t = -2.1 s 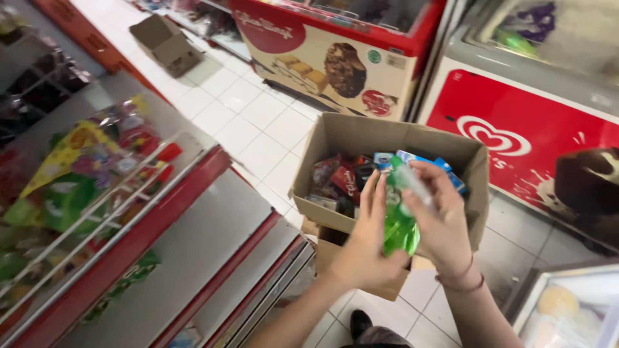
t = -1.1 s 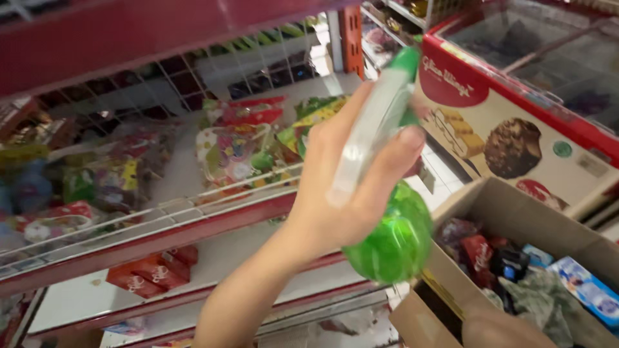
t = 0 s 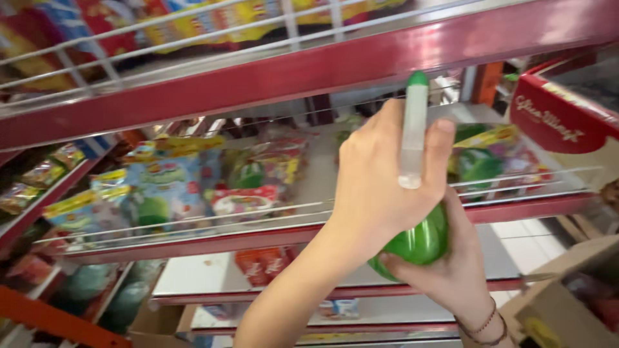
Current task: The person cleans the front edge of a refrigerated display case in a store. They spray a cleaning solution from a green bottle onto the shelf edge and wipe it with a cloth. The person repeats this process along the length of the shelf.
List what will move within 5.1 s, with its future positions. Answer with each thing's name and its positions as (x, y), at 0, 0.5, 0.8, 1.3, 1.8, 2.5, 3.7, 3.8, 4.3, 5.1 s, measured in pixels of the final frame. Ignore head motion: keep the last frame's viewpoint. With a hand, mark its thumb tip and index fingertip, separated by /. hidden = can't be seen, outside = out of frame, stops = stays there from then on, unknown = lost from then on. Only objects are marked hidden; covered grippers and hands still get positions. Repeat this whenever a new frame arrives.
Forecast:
green spray bottle: (414, 230) (269, 231) (211, 232) (108, 240) (112, 297) (221, 344) (422, 343) (441, 344) outside outside
left hand: (448, 124)/(415, 139) (167, 130)/(167, 150) (63, 148)/(81, 158) outside outside (152, 286)/(153, 280) (446, 277)/(434, 269) (475, 278)/(462, 268) (557, 297)/(533, 294) (372, 330)/(367, 334)
right hand: (385, 257)/(415, 184) (199, 259)/(223, 187) (120, 265)/(140, 190) outside/(13, 208) (34, 347)/(55, 279) outside/(208, 311) outside/(436, 304) outside/(457, 303) outside/(526, 329) outside

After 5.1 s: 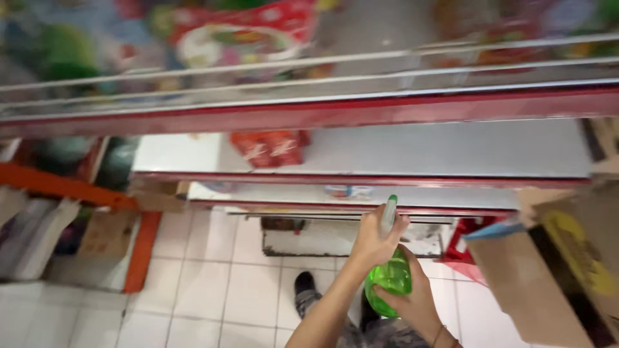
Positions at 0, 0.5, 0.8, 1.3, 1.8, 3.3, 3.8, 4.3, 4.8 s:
green spray bottle: (390, 275) (231, 273) (164, 269) (119, 270) (277, 245) (447, 192) stops
left hand: (406, 219)/(396, 221) (244, 220)/(246, 221) (176, 224)/(182, 219) (145, 235)/(150, 231) (269, 252)/(278, 251) (445, 259)/(449, 258) outside outside outside
right hand: (377, 288)/(396, 246) (255, 288)/(269, 243) (207, 288)/(217, 243) (173, 293)/(181, 248) (301, 268)/(282, 238) (524, 326)/(537, 308) outside outside outside

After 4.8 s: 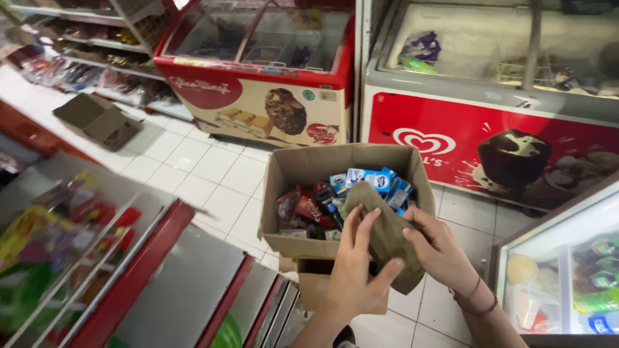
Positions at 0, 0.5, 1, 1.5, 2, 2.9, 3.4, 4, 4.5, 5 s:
olive-brown folded cloth: (385, 237) (320, 286) hidden outside outside hidden hidden hidden hidden hidden
left hand: (401, 268)/(375, 215) (329, 312)/(296, 256) unknown
right hand: (408, 230)/(407, 229) (356, 286)/(338, 257) (82, 287)/(11, 214) outside outside unknown

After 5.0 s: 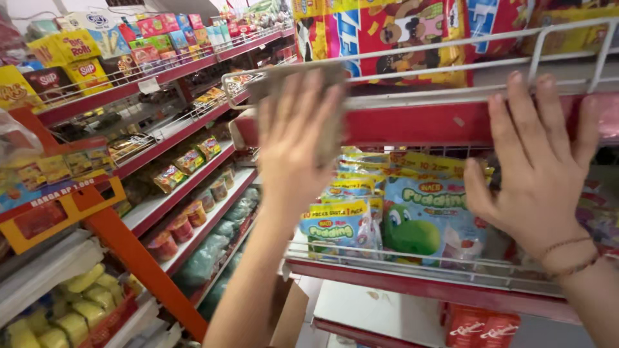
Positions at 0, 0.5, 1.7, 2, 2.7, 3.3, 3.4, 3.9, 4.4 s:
olive-brown folded cloth: (300, 111) (475, 116) hidden outside (413, 138) (403, 123) (441, 134) (263, 134) (320, 144)
left hand: (331, 133)/(334, 84) (490, 166)/(546, 110) unknown
right hand: (480, 161)/(497, 102) (569, 189)/(579, 146) unknown

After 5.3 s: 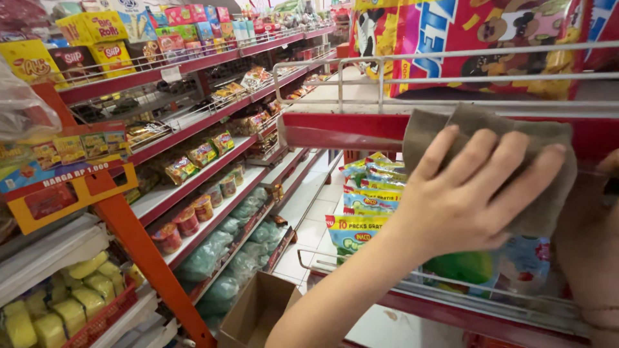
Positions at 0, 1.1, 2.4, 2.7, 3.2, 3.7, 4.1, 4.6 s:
olive-brown folded cloth: (488, 166) outside hidden hidden hidden outside (421, 157) (308, 233)
left hand: (497, 200)/(533, 151) outside unknown
right hand: (585, 185)/(588, 186) outside unknown

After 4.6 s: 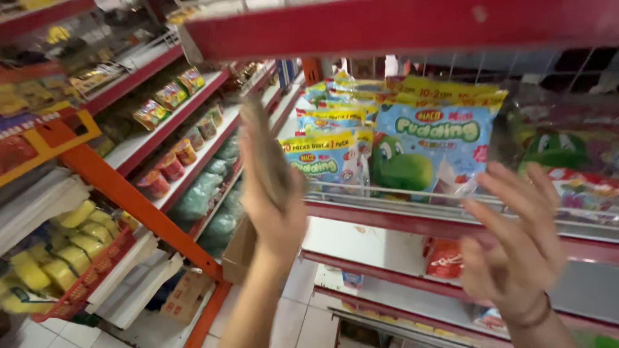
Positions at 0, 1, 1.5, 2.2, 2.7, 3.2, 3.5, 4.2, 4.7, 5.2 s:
olive-brown folded cloth: (266, 155) (424, 229) (290, 213) (440, 232) (412, 244) outside outside outside outside (568, 264)
left hand: (290, 167)/(249, 127) (431, 255)/(460, 243) (316, 229)/(324, 206) (452, 255)/(477, 237) (424, 263)/(450, 247) outside outside outside outside (581, 287)/(606, 264)
right hand: (471, 234)/(474, 201) (470, 285)/(474, 275) (448, 287)/(451, 275) (532, 311)/(552, 310) (535, 324)/(549, 322) outside outside outside outside outside

